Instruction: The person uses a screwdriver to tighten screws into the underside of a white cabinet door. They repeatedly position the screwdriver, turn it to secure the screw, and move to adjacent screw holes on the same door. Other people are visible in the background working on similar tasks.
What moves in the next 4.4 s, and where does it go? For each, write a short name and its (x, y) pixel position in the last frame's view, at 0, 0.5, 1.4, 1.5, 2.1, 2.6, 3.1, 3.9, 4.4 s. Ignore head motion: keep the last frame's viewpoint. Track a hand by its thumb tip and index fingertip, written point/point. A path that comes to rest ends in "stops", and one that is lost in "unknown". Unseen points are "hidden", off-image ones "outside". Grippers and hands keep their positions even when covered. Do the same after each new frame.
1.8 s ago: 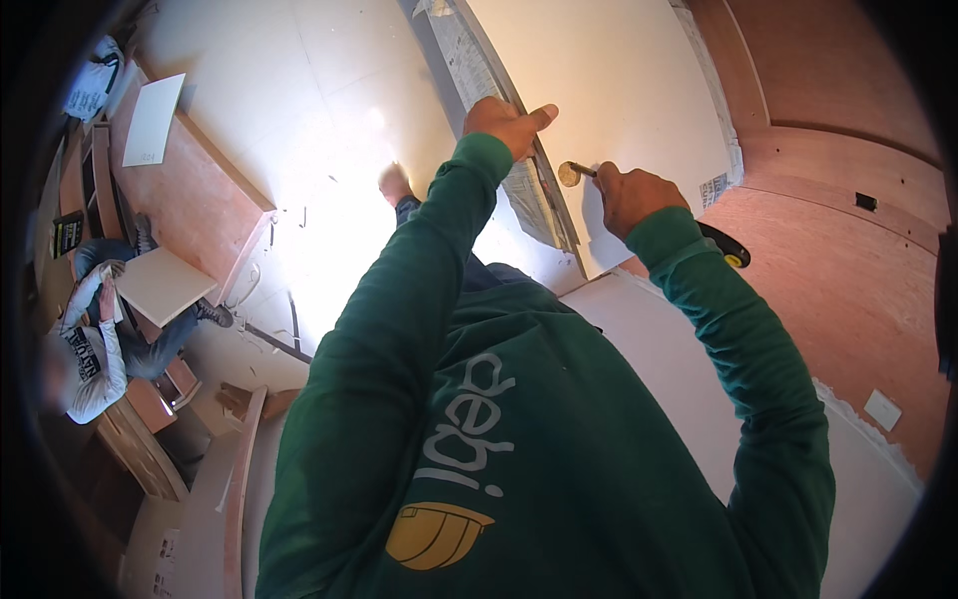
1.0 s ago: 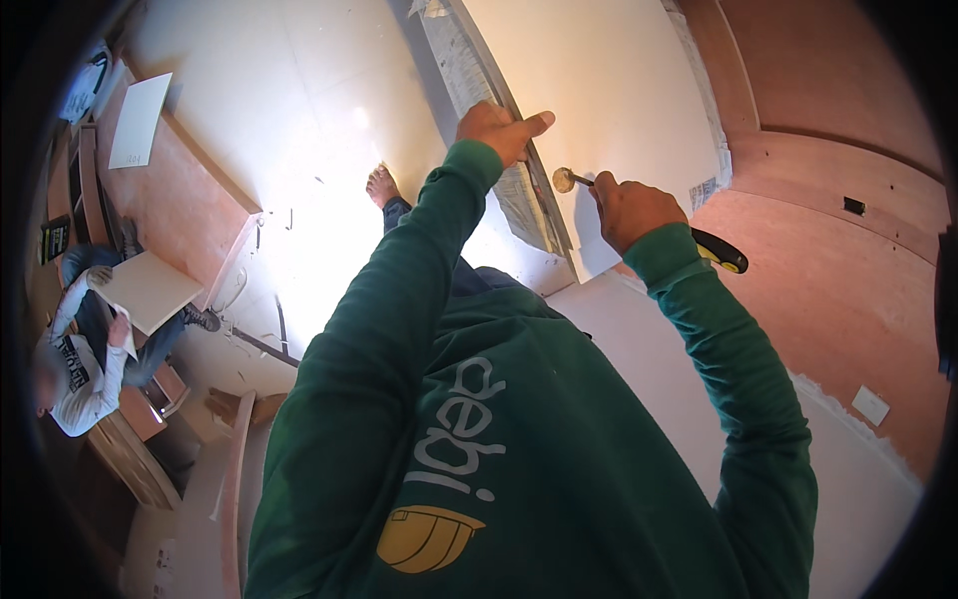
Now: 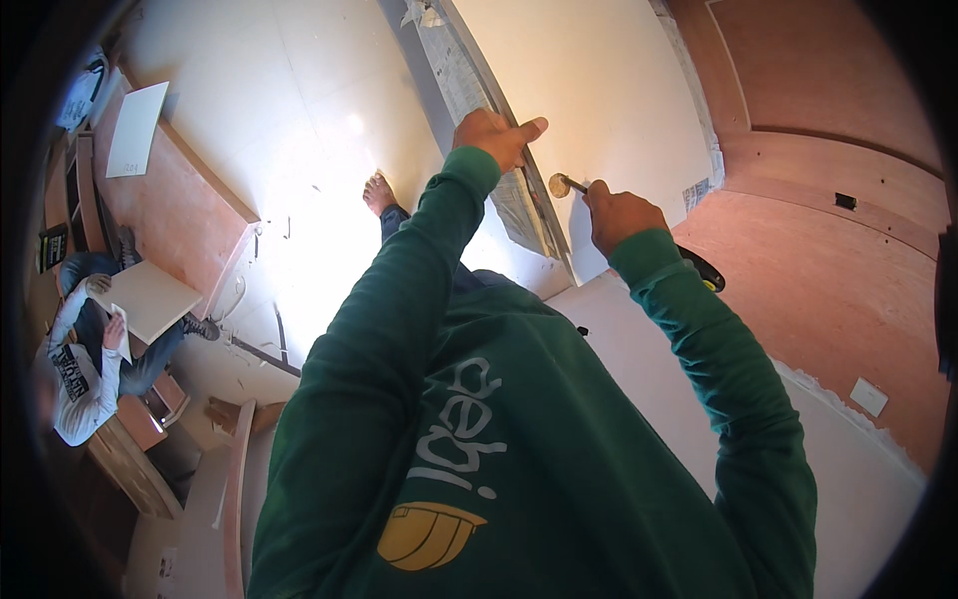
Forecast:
metal file with black and yellow handle: (650, 232) (659, 220) (632, 221) (635, 234) (601, 274) (635, 276) (625, 283) (632, 280) (648, 270)
white cabinet door with round hinge holes: (569, 45) (570, 53) (561, 42) (558, 45) (563, 61) stops
left hand: (542, 128)/(513, 154) (549, 129)/(511, 147) (543, 135)/(511, 153) (543, 138)/(514, 160) (540, 141)/(514, 145) (544, 140)/(518, 143) (543, 141)/(521, 144) stops
right hand: (592, 200)/(604, 202) (604, 199)/(611, 196) (588, 196)/(607, 216) (601, 203)/(617, 221) (573, 234)/(576, 244) (576, 229)/(582, 238) (571, 245)/(578, 251) (583, 241)/(581, 250) (596, 238)/(597, 239)

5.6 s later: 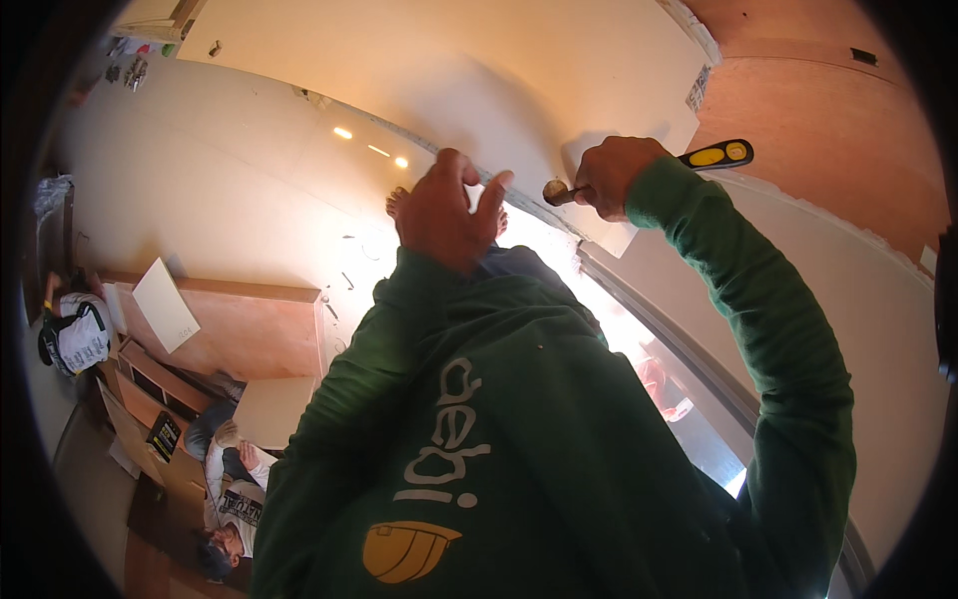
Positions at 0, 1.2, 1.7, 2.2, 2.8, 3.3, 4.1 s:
metal file with black and yellow handle: (653, 171) (697, 248) (733, 256) (680, 273) (613, 265) (579, 274) (598, 274)
white cabinet door with round hinge holes: (472, 67) (536, 48) (536, 48) (536, 48) (505, 32) (483, 34) (466, 36)
left hand: (505, 184)/(469, 177) (527, 176)/(526, 176) (618, 245)/(633, 224) (521, 200)/(532, 189) (491, 172)/(479, 189) (506, 162)/(486, 171) (507, 171)/(493, 174)
right hand: (591, 196)/(592, 195) (673, 224)/(668, 224) (730, 239)/(723, 231) (673, 251)/(668, 247) (600, 252)/(593, 231) (573, 263)/(566, 230) (580, 262)/(573, 239)

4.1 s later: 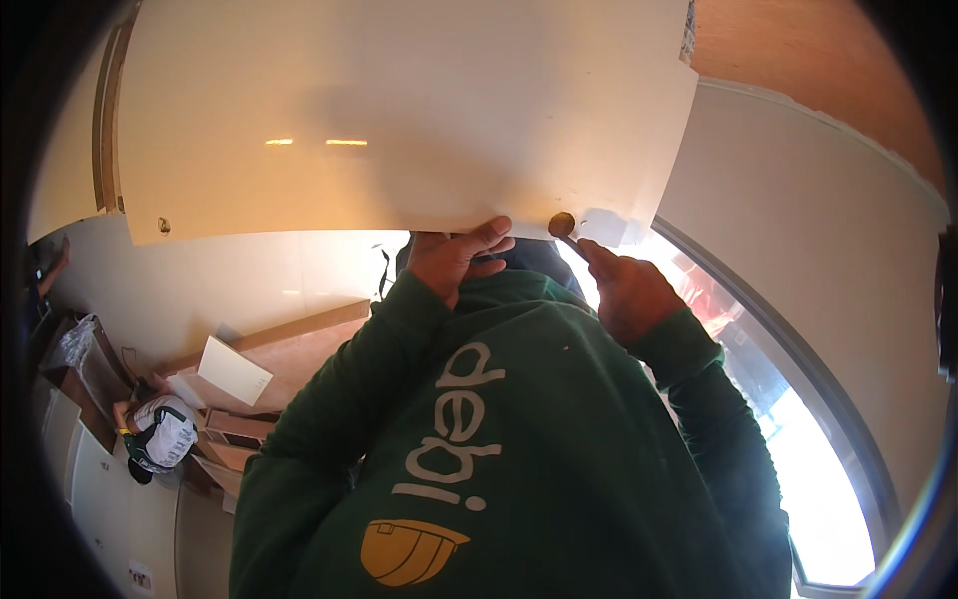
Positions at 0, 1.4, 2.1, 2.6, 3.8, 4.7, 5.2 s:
metal file with black and yellow handle: (620, 285) (626, 286) (629, 283) (605, 297) (601, 304) (620, 306) (618, 322)
white cabinet door with round hinge holes: (397, 97) (383, 98) (392, 91) (401, 89) (422, 90) (426, 82) (416, 83)
right hand: (601, 277)/(589, 251) (603, 267)/(595, 257) (604, 270)/(596, 246) (586, 263)/(580, 255) (570, 264)/(557, 250) (607, 286)/(601, 261) (576, 278)/(580, 277)

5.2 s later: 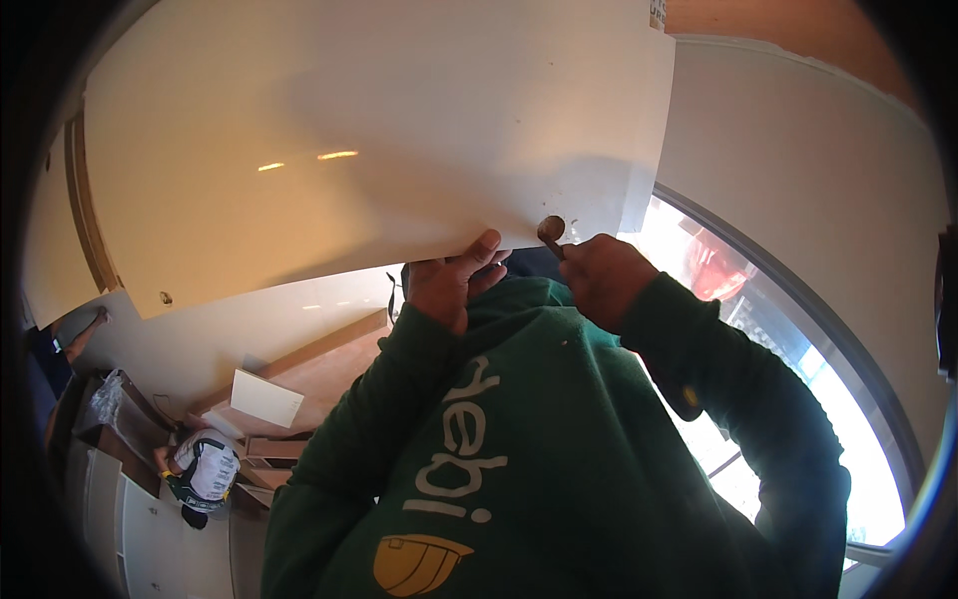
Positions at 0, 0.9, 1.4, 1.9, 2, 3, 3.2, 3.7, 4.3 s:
metal file with black and yellow handle: (620, 316) (623, 327) (626, 330) (618, 332) (612, 335) (605, 334) stops
right hand: (571, 277)/(576, 274) (562, 275)/(577, 282) (578, 276)/(585, 283) (567, 278)/(577, 277) (564, 278)/(576, 279) (554, 264)/(567, 291) (553, 258)/(553, 290) (560, 262)/(570, 296) (559, 255)/(561, 284)

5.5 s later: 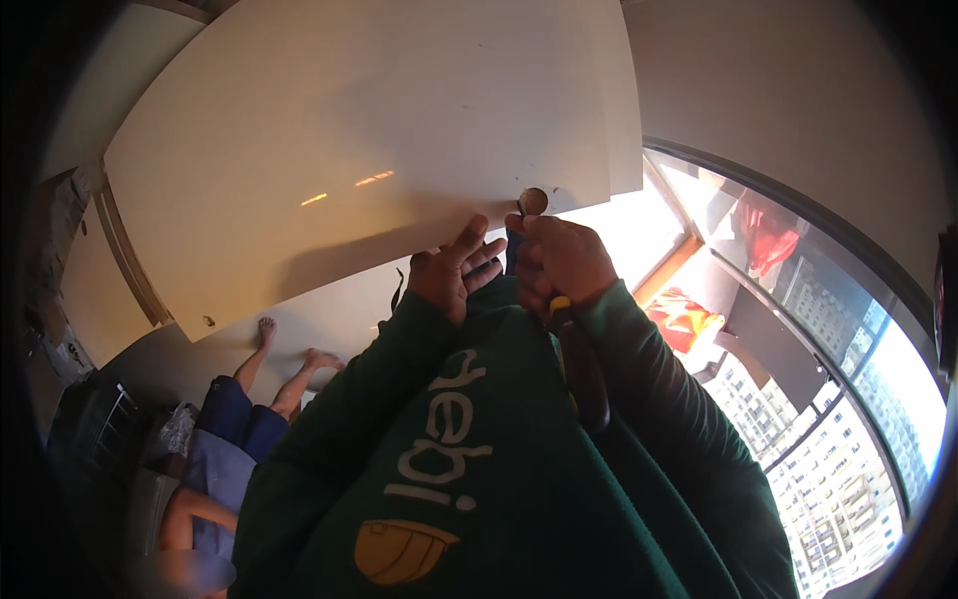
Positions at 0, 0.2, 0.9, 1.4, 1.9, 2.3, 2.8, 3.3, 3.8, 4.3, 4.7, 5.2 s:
metal file with black and yellow handle: (560, 307) (561, 289) hidden hidden (678, 209) (388, 388) (213, 334) (215, 293) (193, 328) (207, 320) (214, 304) (206, 296)
white cabinet door with round hinge holes: (367, 135) (367, 134) (309, 98) (309, 98) (309, 98) (309, 98) (309, 98) (309, 98) (288, 97) (293, 99) (298, 93) (304, 81)
left hand: (479, 221)/(469, 213) (473, 221)/(466, 218) (522, 251)/(506, 248) (524, 278)/(522, 271) (379, 319)/(372, 309) (235, 314)/(246, 291) (207, 267)/(216, 256) (213, 287)/(220, 276) (210, 301)/(233, 284) (212, 299)/(238, 285) (215, 289)/(241, 276) (215, 280)/(243, 261)
right hand: (529, 218)/(508, 224) (528, 208)/(501, 203) (644, 297)/(641, 297) (667, 229)/(665, 232) (682, 190)/(675, 181) (385, 408)/(367, 363) (211, 343)/(201, 321) (220, 311)/(217, 291) (195, 340)/(188, 322) (208, 330)/(203, 318) (215, 318)/(212, 304) (208, 314)/(205, 289)

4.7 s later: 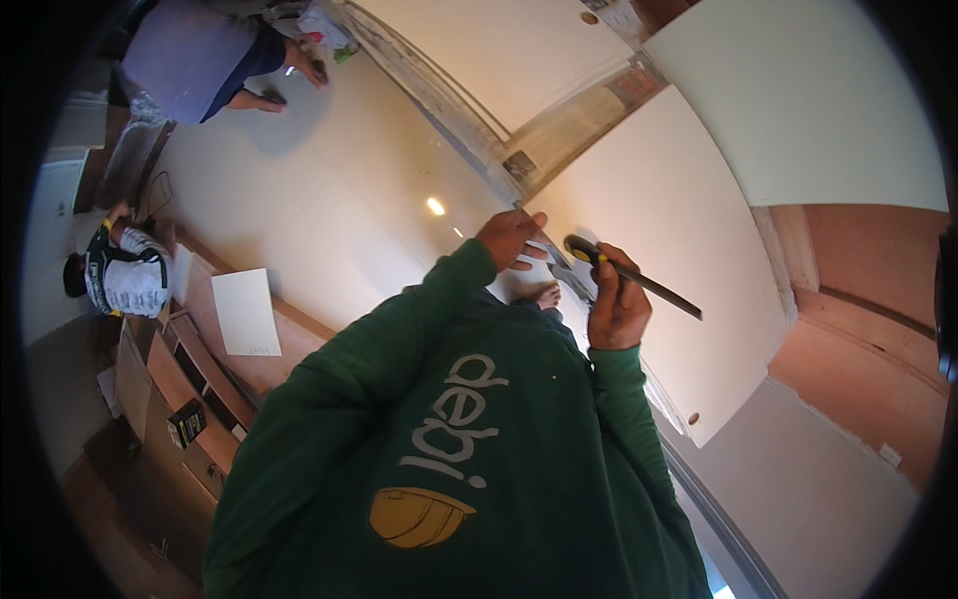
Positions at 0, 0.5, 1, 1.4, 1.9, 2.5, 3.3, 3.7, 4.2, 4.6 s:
metal file with black and yellow handle: (633, 276) (639, 267) (640, 240) (640, 217) (641, 242) (630, 253) (630, 269) (656, 297) (646, 301) (630, 299)
white cabinet door with round hinge holes: (674, 247) (677, 247) (694, 203) (711, 182) (706, 211) (694, 254) (678, 246) (682, 251) (686, 248) (681, 255)
left hand: (552, 219)/(547, 236) (557, 216)/(551, 230) (576, 208)/(563, 187) (604, 196)/(590, 190) (577, 213)/(570, 215) (566, 220)/(553, 212) (555, 216)/(543, 202) (559, 217)/(542, 213) (557, 219)/(544, 226) (555, 220)/(548, 233)
right hand: (608, 269)/(606, 255) (609, 259)/(612, 243) (607, 239)/(611, 227) (607, 222)/(614, 212) (608, 238)/(616, 221) (605, 247)/(600, 238) (610, 258)/(604, 246) (644, 284)/(641, 264) (630, 284)/(628, 265) (611, 278)/(614, 258)

